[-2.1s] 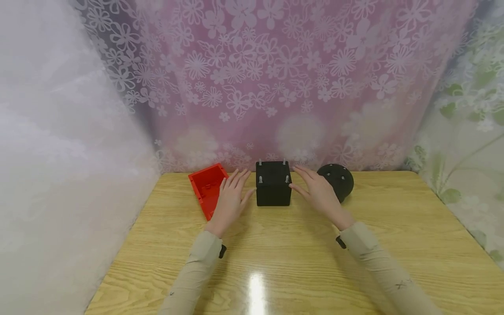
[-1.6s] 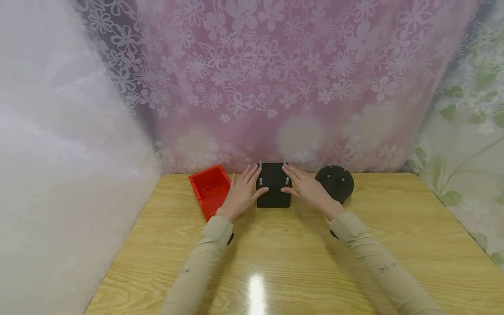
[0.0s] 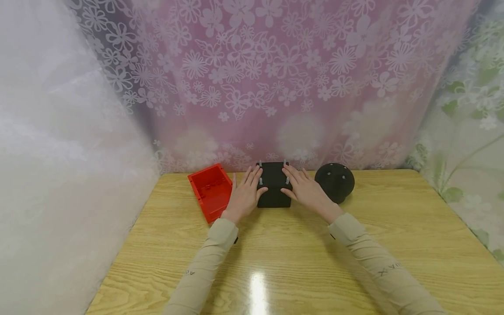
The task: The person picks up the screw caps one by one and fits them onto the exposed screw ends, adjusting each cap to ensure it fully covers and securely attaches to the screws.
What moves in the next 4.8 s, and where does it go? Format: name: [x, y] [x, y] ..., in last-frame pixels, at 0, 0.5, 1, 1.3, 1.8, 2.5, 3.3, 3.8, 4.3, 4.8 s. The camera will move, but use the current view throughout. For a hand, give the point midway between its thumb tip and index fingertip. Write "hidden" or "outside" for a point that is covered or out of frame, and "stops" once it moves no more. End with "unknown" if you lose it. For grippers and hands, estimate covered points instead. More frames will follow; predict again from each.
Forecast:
black cube with four screws: [274, 185] [274, 186] [275, 188] [275, 189] [276, 191] [276, 193] [276, 195] [277, 197] [278, 199] [278, 202]
right hand: [288, 180] [288, 181] [289, 183] [289, 184] [290, 186] [290, 189] [291, 192] [292, 194] [292, 196] [293, 198]

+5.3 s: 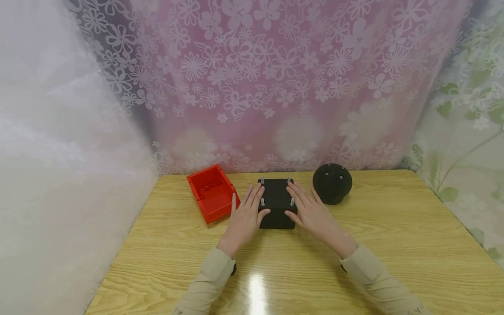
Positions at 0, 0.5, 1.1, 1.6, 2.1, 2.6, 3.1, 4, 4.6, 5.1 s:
left hand: [272, 199] [272, 201] [272, 204] [272, 204] [264, 194] [225, 177] [212, 185] [213, 189] [219, 187] [226, 188]

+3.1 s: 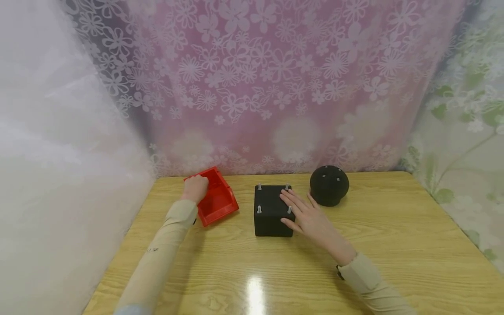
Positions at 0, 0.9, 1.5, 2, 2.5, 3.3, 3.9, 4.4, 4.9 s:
small red screw cap: hidden hidden hidden hidden [228, 186] [249, 186] [258, 183] stops
left hand: [209, 187] [211, 191] [216, 189] [223, 190] [234, 187] [256, 180] [263, 179] [267, 179] [269, 180]

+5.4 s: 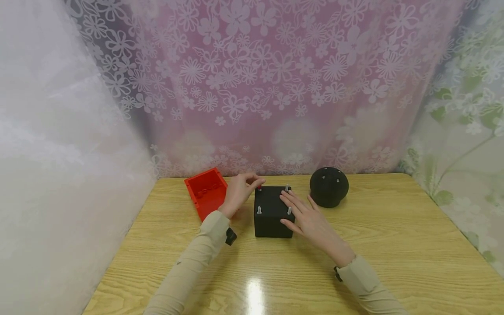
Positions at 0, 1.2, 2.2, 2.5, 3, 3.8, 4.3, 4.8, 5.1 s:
left hand: [269, 181] [225, 170] [220, 185] [219, 187] [218, 191] [220, 191] [225, 189] [228, 186] [235, 183]

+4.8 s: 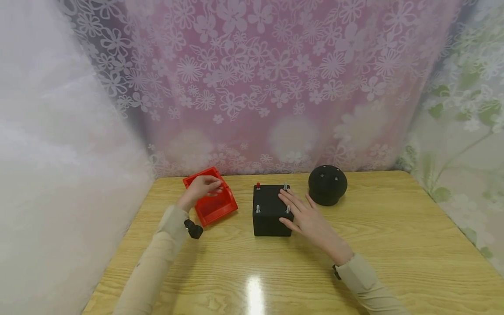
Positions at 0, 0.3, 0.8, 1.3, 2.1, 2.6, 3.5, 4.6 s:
small red screw cap: [221, 186] [228, 181] [250, 170] [273, 168] [285, 180] [285, 183] stops
left hand: [228, 183] [234, 180] [254, 169] [278, 166] [291, 176] [293, 179] [291, 175] [230, 163]

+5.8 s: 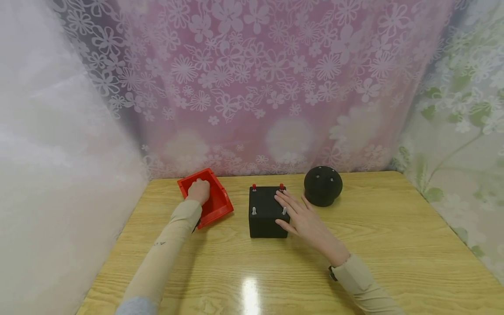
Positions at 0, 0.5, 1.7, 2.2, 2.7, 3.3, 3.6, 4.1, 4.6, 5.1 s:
small red screw cap: hidden hidden hidden hidden [219, 189] [232, 191] [240, 195] [247, 200] [250, 203] [253, 207]
left hand: [212, 189] [211, 190] [216, 187] [218, 188] [222, 186] [236, 188] [244, 191] [251, 196] [254, 199] [259, 203]

